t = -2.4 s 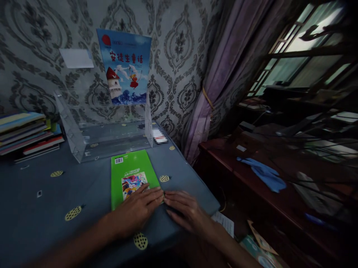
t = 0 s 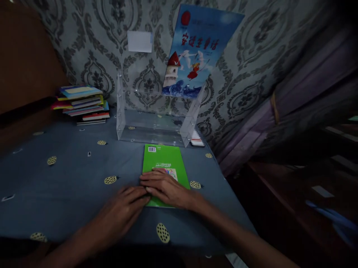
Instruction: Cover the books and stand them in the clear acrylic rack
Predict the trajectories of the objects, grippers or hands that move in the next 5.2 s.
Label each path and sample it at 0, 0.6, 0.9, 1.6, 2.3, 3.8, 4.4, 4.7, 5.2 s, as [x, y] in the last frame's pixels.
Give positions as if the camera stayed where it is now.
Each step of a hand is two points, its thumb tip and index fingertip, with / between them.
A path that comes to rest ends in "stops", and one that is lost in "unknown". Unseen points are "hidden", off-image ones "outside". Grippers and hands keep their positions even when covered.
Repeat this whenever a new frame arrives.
green Journey to the West book: [165, 172] [166, 173] [164, 175] [163, 186] [161, 183] [146, 185] [142, 181] [142, 183] [160, 222]
left hand: [141, 206]/[155, 198] [145, 170]/[151, 164] [147, 157]/[152, 152] [150, 158]/[152, 151] [147, 157]/[152, 151] [175, 171]/[167, 172] [176, 181]/[168, 172] [150, 166]/[150, 157] [141, 227]/[141, 194]
right hand: [146, 190]/[138, 184] [145, 155]/[139, 152] [150, 149]/[144, 144] [167, 160]/[164, 151] [182, 154]/[177, 151] [188, 154]/[182, 155] [182, 162]/[178, 168] [180, 170]/[175, 172] [176, 189]/[171, 180]

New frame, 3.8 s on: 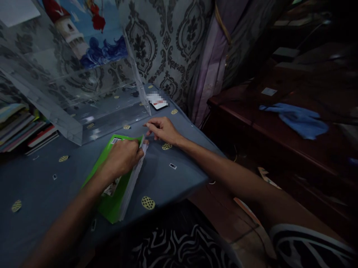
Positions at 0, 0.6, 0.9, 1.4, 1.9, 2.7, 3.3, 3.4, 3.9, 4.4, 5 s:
green Journey to the West book: [116, 175] [113, 173] [116, 174] [143, 195] [146, 202] [113, 137] [126, 157] [126, 157] [129, 156] stops
left hand: [140, 147]/[136, 151] [146, 154]/[138, 150] [117, 155]/[117, 146] [128, 209]/[121, 183] [124, 223]/[124, 200] [90, 152]/[88, 139] [108, 157]/[109, 151] [107, 158]/[106, 152] [105, 147]/[106, 141] [106, 146]/[108, 141] [111, 143]/[112, 137]
right hand: [145, 124]/[142, 128] [142, 135]/[143, 142] [145, 143]/[143, 147] [147, 162]/[141, 156] [176, 178]/[155, 172] [136, 137]/[138, 139] [133, 148]/[145, 152] [135, 149]/[147, 151] [135, 139]/[133, 135] [134, 140]/[130, 135] [128, 137]/[127, 130]

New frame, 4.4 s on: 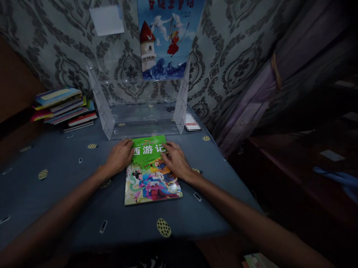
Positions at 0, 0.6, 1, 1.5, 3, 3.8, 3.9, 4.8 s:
green Journey to the West book: [152, 167] [151, 168] [151, 169] [151, 169] [149, 170] [142, 172] [141, 172] [143, 174]
left hand: [133, 149]/[135, 144] [139, 148]/[139, 142] [139, 148]/[140, 141] [142, 146]/[144, 140] [160, 144]/[165, 138] [168, 146]/[169, 147] [173, 150]/[171, 146] [169, 150]/[170, 145]
right hand: [162, 153]/[158, 146] [156, 147]/[156, 140] [141, 149]/[139, 141] [143, 149]/[142, 140] [167, 137]/[162, 129] [172, 138]/[165, 134] [172, 138]/[166, 134] [175, 133]/[171, 133]

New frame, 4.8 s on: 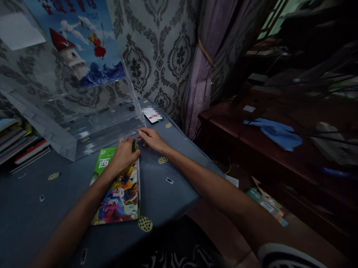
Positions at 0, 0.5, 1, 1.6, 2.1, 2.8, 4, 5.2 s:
green Journey to the West book: [117, 182] [118, 182] [116, 181] [112, 181] [113, 179] [111, 178] [106, 183] [104, 186]
left hand: [137, 149]/[137, 144] [138, 149]/[139, 142] [140, 151]/[137, 142] [128, 147]/[130, 140] [126, 153]/[130, 144] [126, 160]/[133, 153] [128, 192]/[136, 180] [133, 206]/[138, 191]
right hand: [137, 132]/[133, 133] [138, 130]/[133, 131] [136, 140]/[132, 140] [131, 142]/[124, 141] [133, 153]/[123, 152] [135, 162]/[124, 161] [141, 192]/[128, 194] [145, 201]/[132, 204]

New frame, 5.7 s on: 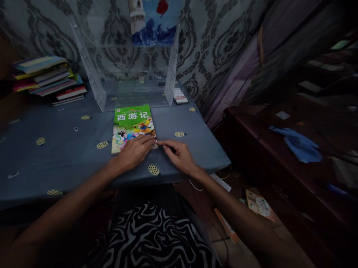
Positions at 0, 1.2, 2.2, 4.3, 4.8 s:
green Journey to the West book: [134, 128] [132, 128] [134, 131] [137, 108] [136, 101]
left hand: [152, 145]/[157, 142] [120, 164]/[126, 150] [124, 128]/[124, 122] [136, 102]/[127, 107] unknown
right hand: [164, 146]/[153, 143] [163, 154]/[151, 151] [139, 129]/[137, 121] [169, 94]/[152, 96] [166, 95]/[151, 98]

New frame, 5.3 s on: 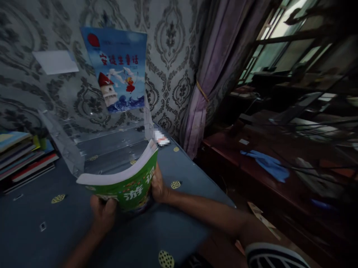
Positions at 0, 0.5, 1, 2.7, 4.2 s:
green Journey to the West book: [126, 191] [125, 188] [127, 186] [124, 81] [127, 101]
left hand: [114, 192]/[110, 195] [110, 191]/[106, 189] [98, 185]/[104, 185] [104, 80]/[103, 77] [109, 93]/[103, 96]
right hand: [151, 174]/[140, 160] [148, 174]/[141, 165] [151, 167]/[143, 167] [144, 77]/[140, 73] [142, 90]/[138, 84]

